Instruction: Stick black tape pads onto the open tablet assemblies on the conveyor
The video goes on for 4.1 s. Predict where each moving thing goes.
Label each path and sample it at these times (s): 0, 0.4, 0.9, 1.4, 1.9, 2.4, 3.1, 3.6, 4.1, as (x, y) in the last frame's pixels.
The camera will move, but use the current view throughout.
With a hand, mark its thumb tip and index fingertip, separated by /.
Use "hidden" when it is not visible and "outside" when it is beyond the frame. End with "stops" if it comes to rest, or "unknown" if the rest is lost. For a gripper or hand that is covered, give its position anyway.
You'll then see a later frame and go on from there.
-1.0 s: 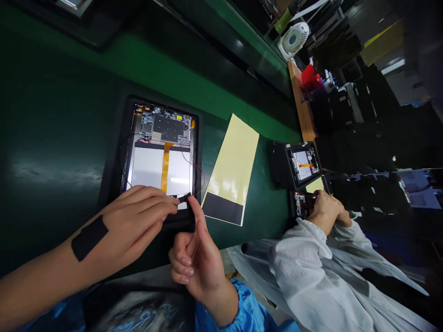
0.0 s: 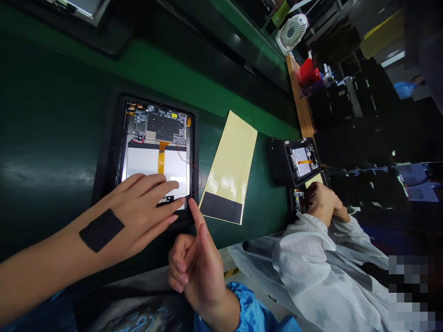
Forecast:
small black tape pad: (98, 224) (107, 190) (127, 187) (132, 177) (114, 194) (109, 201) (137, 184) (132, 162) (110, 182)
black tape strip: (104, 235) (109, 201) (128, 197) (133, 186) (116, 205) (112, 211) (139, 192) (134, 169) (113, 189)
left hand: (168, 207)/(183, 202) (170, 198)/(183, 203) (187, 210)/(182, 198) (185, 192)/(182, 204) (176, 203)/(186, 208) (174, 204)/(185, 206) (181, 202)/(176, 208) (183, 181)/(185, 190) (167, 200)/(178, 207)
right hand: (202, 219)/(184, 197) (210, 215)/(184, 199) (213, 210)/(184, 198) (217, 207)/(188, 203) (211, 195)/(205, 189) (187, 166)/(188, 171) (203, 175)/(196, 177) (185, 217)/(184, 201) (184, 217)/(181, 199)

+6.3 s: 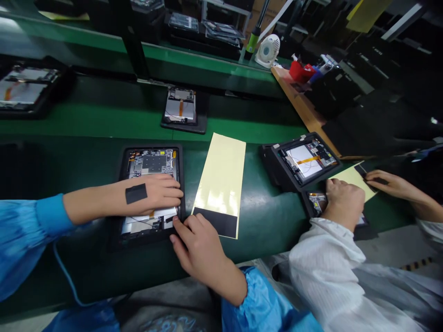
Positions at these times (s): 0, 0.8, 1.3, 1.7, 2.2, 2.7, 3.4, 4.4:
small black tape pad: hidden (154, 179) (166, 187) (169, 185) (161, 186) (137, 184) (171, 189) (179, 187)
black tape strip: hidden (156, 185) (168, 193) (171, 191) (174, 192) hidden hidden (157, 166)
right hand: (171, 235)/(170, 220) (164, 184)/(156, 181) (141, 184)/(136, 188) (137, 182)/(137, 185) (144, 185)/(139, 189) (134, 177)/(139, 183) (165, 186)/(181, 183) (178, 189)/(181, 188)

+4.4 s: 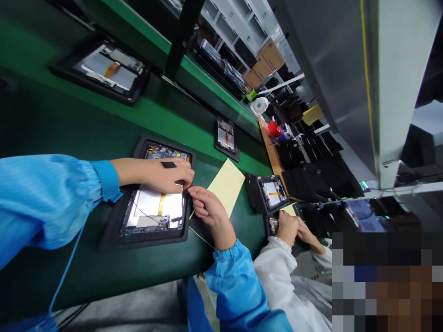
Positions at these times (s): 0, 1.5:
right hand: (187, 193)/(188, 192) (182, 214)/(183, 208)

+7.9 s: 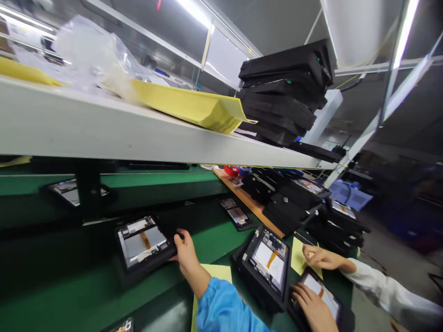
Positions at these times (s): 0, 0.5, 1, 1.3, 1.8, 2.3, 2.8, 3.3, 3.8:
open tablet assembly in black tray: (119, 326) (119, 326) outside outside outside outside outside stops

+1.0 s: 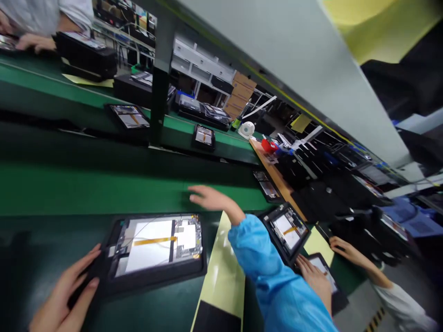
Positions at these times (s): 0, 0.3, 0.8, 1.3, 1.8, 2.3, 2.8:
open tablet assembly in black tray: (154, 249) (161, 250) (150, 270) (141, 278) (149, 303) stops
black tape strip: hidden (43, 330) outside outside outside outside outside
left hand: (95, 272)/(101, 252) (105, 269)/(112, 245) (125, 323)/(120, 307) (115, 317)/(111, 316) outside outside/(108, 319) outside/(156, 319)
right hand: (188, 193)/(189, 185) (196, 227)/(194, 210) (159, 205)/(152, 200) (113, 266)/(101, 258) outside (172, 307)/(168, 302) (174, 312)/(165, 317)

